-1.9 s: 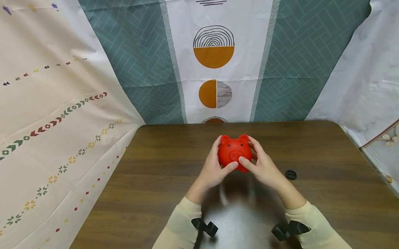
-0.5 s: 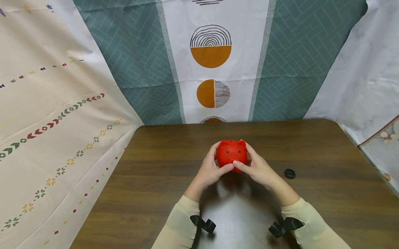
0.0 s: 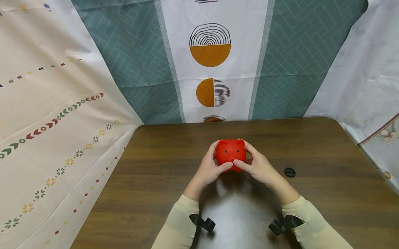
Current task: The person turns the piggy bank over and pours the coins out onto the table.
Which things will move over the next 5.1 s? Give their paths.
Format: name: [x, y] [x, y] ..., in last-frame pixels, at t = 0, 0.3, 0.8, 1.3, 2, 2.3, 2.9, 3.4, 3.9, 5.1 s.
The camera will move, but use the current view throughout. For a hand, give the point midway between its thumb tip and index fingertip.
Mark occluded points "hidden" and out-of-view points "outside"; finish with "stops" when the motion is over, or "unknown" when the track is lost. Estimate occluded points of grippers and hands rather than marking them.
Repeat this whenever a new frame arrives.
red piggy bank: [231, 154] [231, 146] [231, 151] [231, 149] [232, 148] [232, 145] [232, 148] [232, 148] [231, 150] [233, 144]

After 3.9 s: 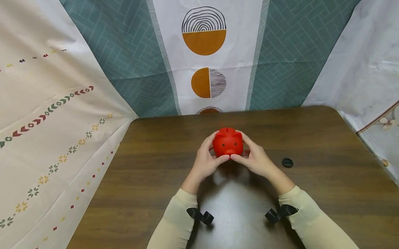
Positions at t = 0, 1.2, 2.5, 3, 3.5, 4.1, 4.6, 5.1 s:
red piggy bank: [228, 143] [229, 137] [228, 140] [227, 142] [228, 143] [230, 133] [228, 141] [228, 143]

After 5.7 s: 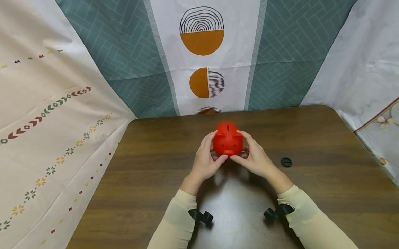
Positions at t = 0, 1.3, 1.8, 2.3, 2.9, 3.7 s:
red piggy bank: [228, 140] [215, 140] [202, 145] [190, 145] [188, 137] [188, 137]
left hand: [221, 144] [208, 145] [194, 150] [181, 149] [179, 141] [179, 142]
right hand: [232, 145] [222, 144] [207, 148] [192, 147] [189, 139] [189, 140]

